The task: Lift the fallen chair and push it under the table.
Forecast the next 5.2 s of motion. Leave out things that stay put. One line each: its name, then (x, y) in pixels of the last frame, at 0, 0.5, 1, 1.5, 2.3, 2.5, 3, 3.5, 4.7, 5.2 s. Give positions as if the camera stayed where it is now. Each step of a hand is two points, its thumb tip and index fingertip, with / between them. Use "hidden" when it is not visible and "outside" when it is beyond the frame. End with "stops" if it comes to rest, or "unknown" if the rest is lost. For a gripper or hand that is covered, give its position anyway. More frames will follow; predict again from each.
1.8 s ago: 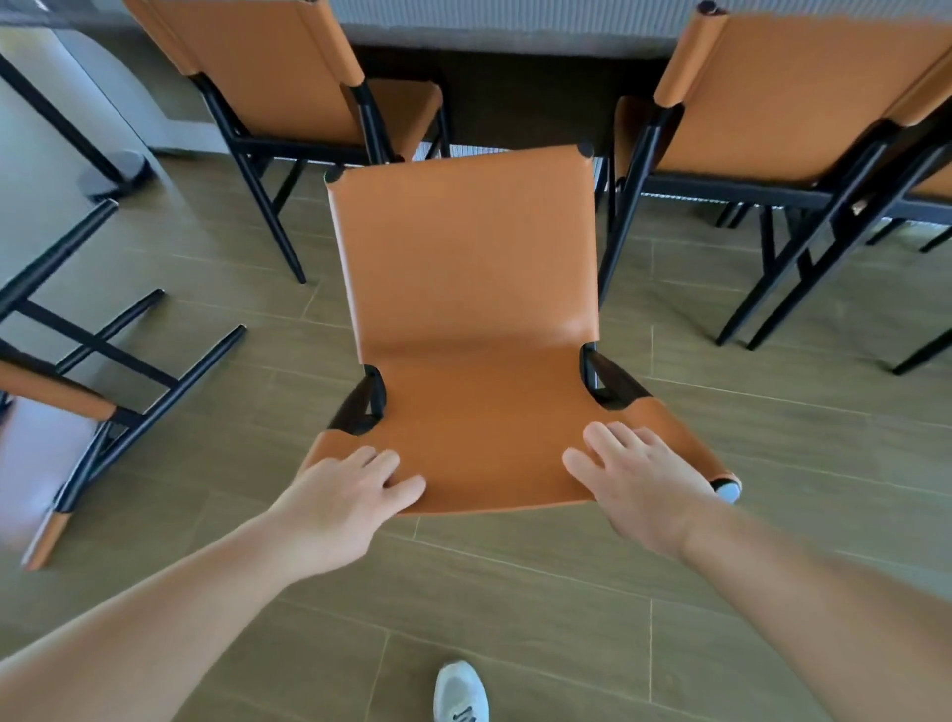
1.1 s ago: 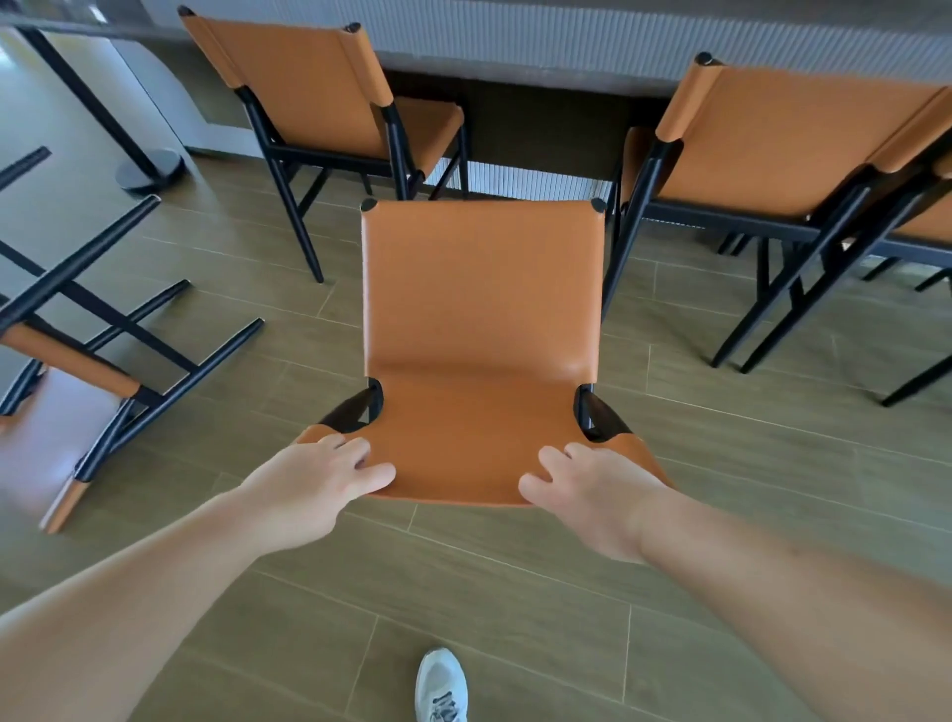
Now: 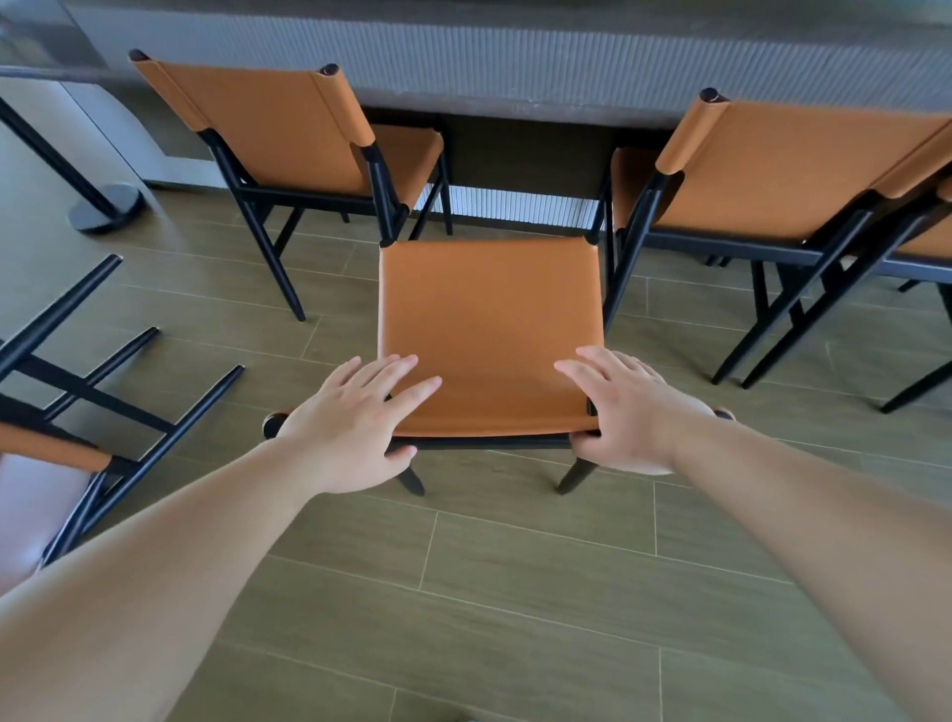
orange leather chair with black legs: (491, 372) (505, 358) (543, 306) (527, 278) (500, 220) (504, 196) (527, 117) (522, 82) (534, 67) (559, 69)
left hand: (417, 441)/(434, 369) (414, 425)/(417, 362) (465, 332)/(462, 268) (452, 298)/(448, 248) (443, 210)/(437, 148) (448, 178)/(439, 128) (470, 78)/(458, 38) (474, 25)/(458, 2) (476, 29)/outside (502, 29)/outside
right hand: (573, 437)/(558, 363) (577, 430)/(564, 345) (600, 352)/(592, 285) (573, 312)/(566, 255) (568, 220)/(607, 164) (570, 184)/(605, 138) (580, 65)/(600, 21) (573, 31)/outside (587, 14)/outside (607, 18)/outside

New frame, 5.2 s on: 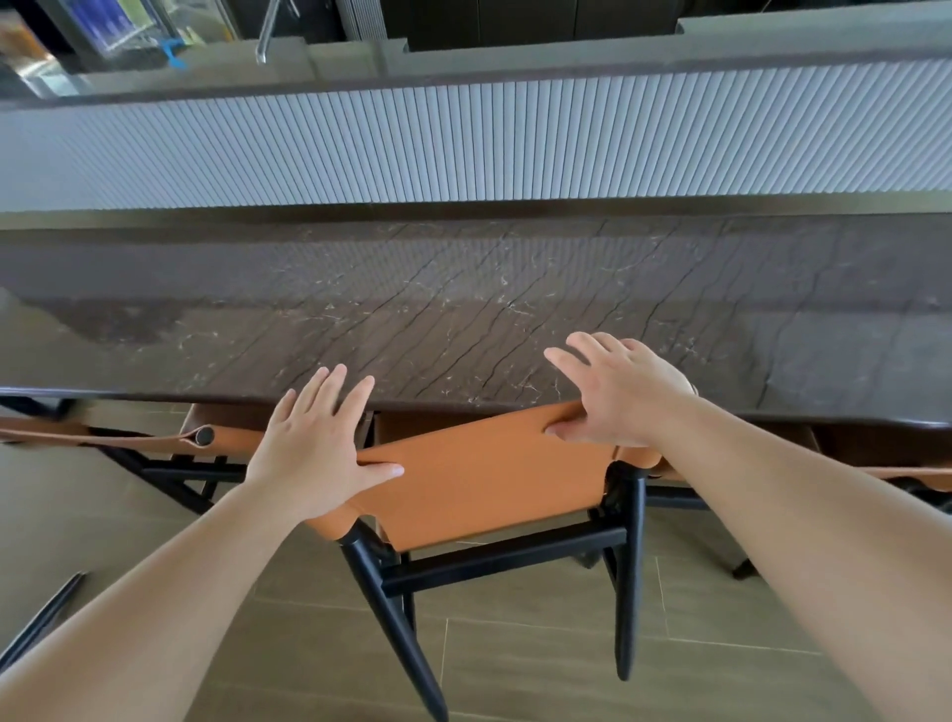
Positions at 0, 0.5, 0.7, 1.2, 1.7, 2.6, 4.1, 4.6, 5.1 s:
orange leather chair with black legs: (491, 509) (473, 496) (458, 484) (442, 474) (450, 489) (473, 499) (473, 481) stops
left hand: (405, 460)/(365, 367) (384, 442)/(363, 358) (373, 418)/(363, 341) (347, 400)/(345, 322) (358, 433)/(346, 356) (392, 463)/(367, 393) (392, 452)/(367, 385) (397, 452)/(380, 380) (388, 467)/(376, 397)
right hand: (547, 425)/(550, 344) (530, 425)/(541, 352) (515, 424)/(534, 360) (477, 415)/(502, 355) (491, 439)/(514, 367) (530, 455)/(552, 381) (522, 446)/(549, 387) (530, 442)/(561, 390) (522, 467)/(557, 423)

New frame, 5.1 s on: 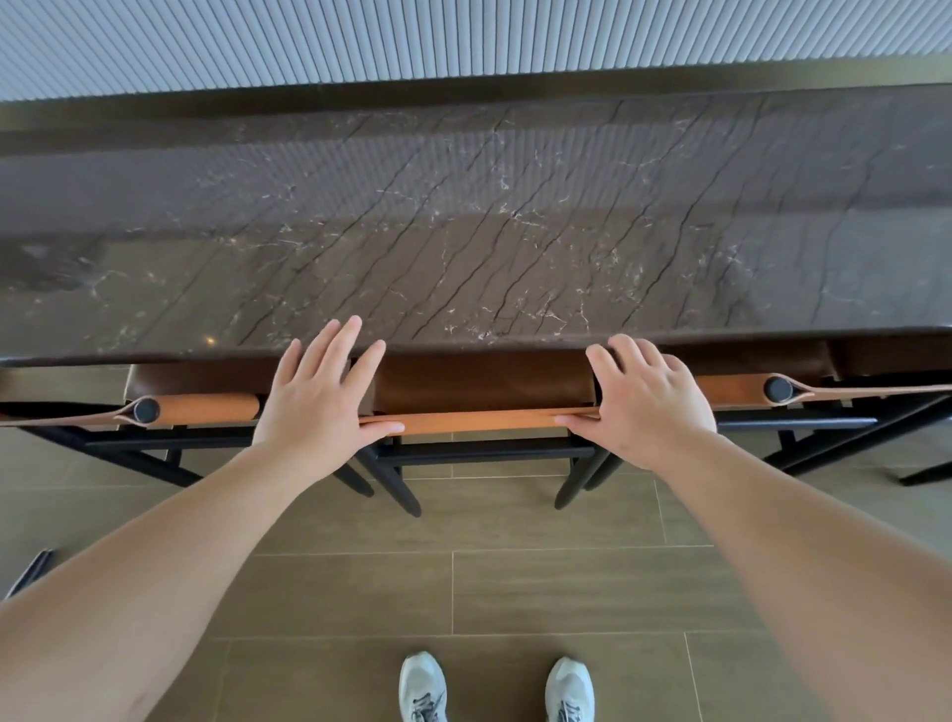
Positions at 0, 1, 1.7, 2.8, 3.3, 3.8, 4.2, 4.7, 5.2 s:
orange leather chair with black legs: (479, 421) (464, 406) (456, 411) stops
left hand: (395, 428)/(368, 343) (387, 395)/(361, 317) (278, 447)/(299, 420) unknown
right hand: (561, 415)/(598, 359) (530, 397)/(557, 339) (432, 474)/(460, 426) unknown

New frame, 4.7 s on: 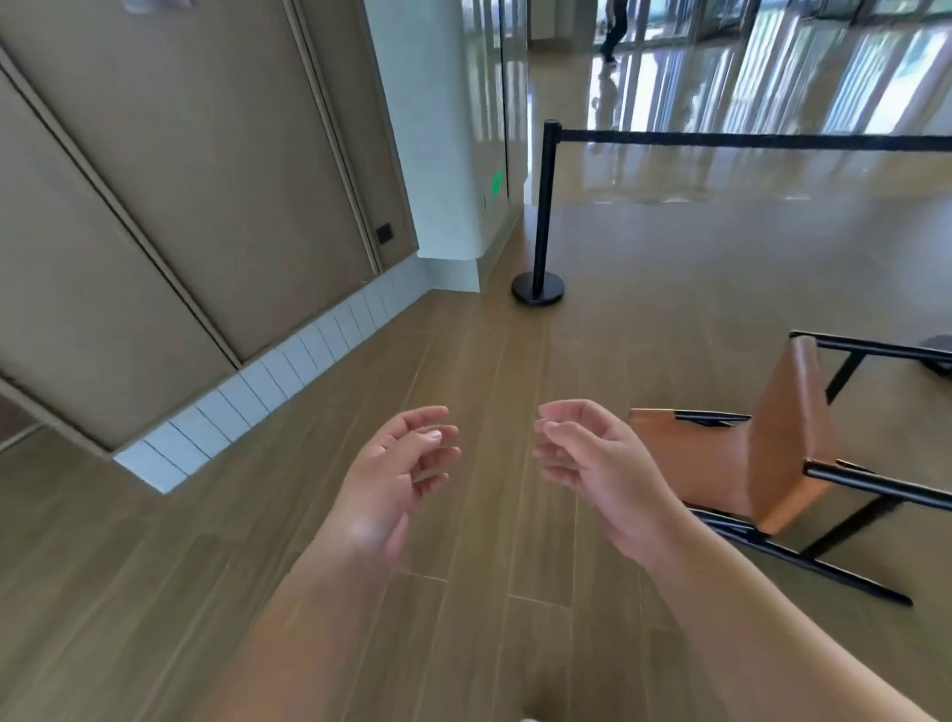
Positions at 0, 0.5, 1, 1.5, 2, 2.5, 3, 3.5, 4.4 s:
left hand: (429, 439)/(447, 417) (495, 302)/(510, 290) (520, 230)/(534, 221) (501, 167)/(511, 156) (562, 142)/(571, 135) (674, 125)/(686, 117) (754, 132)/(769, 131) (757, 165)/(771, 164) (715, 322)/(722, 326)
right hand: (545, 425)/(536, 414) (589, 294)/(585, 286) (598, 234)/(596, 228) (559, 173)/(557, 169) (609, 153)/(607, 149) (717, 140)/(715, 136) (776, 145)/(781, 146) (765, 164)/(774, 167) (715, 337)/(720, 339)

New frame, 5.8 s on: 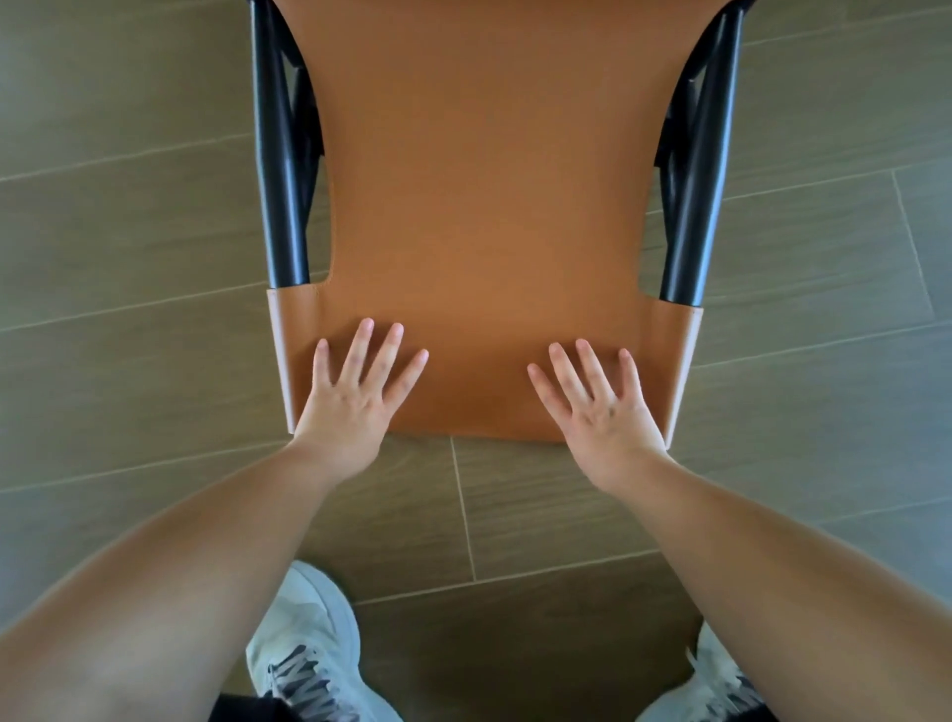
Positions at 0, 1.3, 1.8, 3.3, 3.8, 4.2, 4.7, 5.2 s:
orange leather chair with black legs: (488, 149) outside hidden hidden hidden hidden hidden hidden

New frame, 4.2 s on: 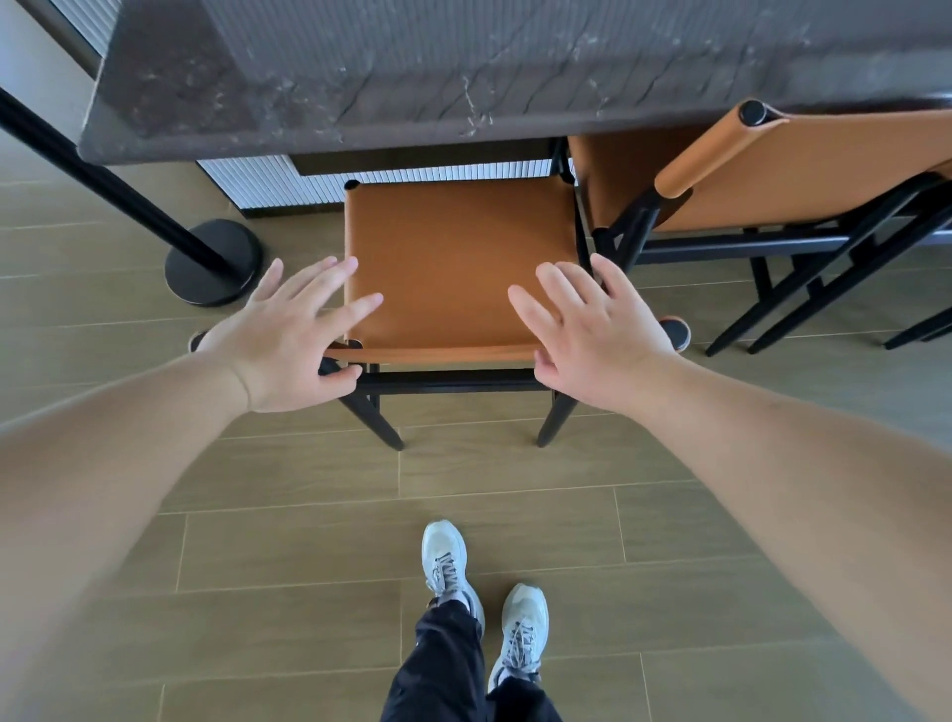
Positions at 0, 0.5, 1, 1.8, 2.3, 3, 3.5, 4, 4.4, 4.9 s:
orange leather chair with black legs: (454, 310) (452, 266) (420, 190) (378, 148) (428, 141) (479, 128) (460, 120) (455, 138) (454, 140) (463, 150)
left hand: (356, 366)/(369, 293) (370, 277)/(346, 165) (335, 157)/(310, 36) (294, 99)/outside (361, 110)/(322, 16) (399, 96)/(349, 17) (391, 80)/outside (387, 122)/(349, 24) (384, 115)/(349, 21) (389, 143)/(366, 63)
right hand: (544, 349)/(527, 282) (531, 270)/(533, 187) (484, 154)/(509, 62) (436, 121)/(465, 36) (499, 121)/(520, 43) (532, 101)/(545, 27) (528, 81)/(549, 13) (529, 106)/(559, 43) (528, 101)/(552, 38) (530, 139)/(559, 78)

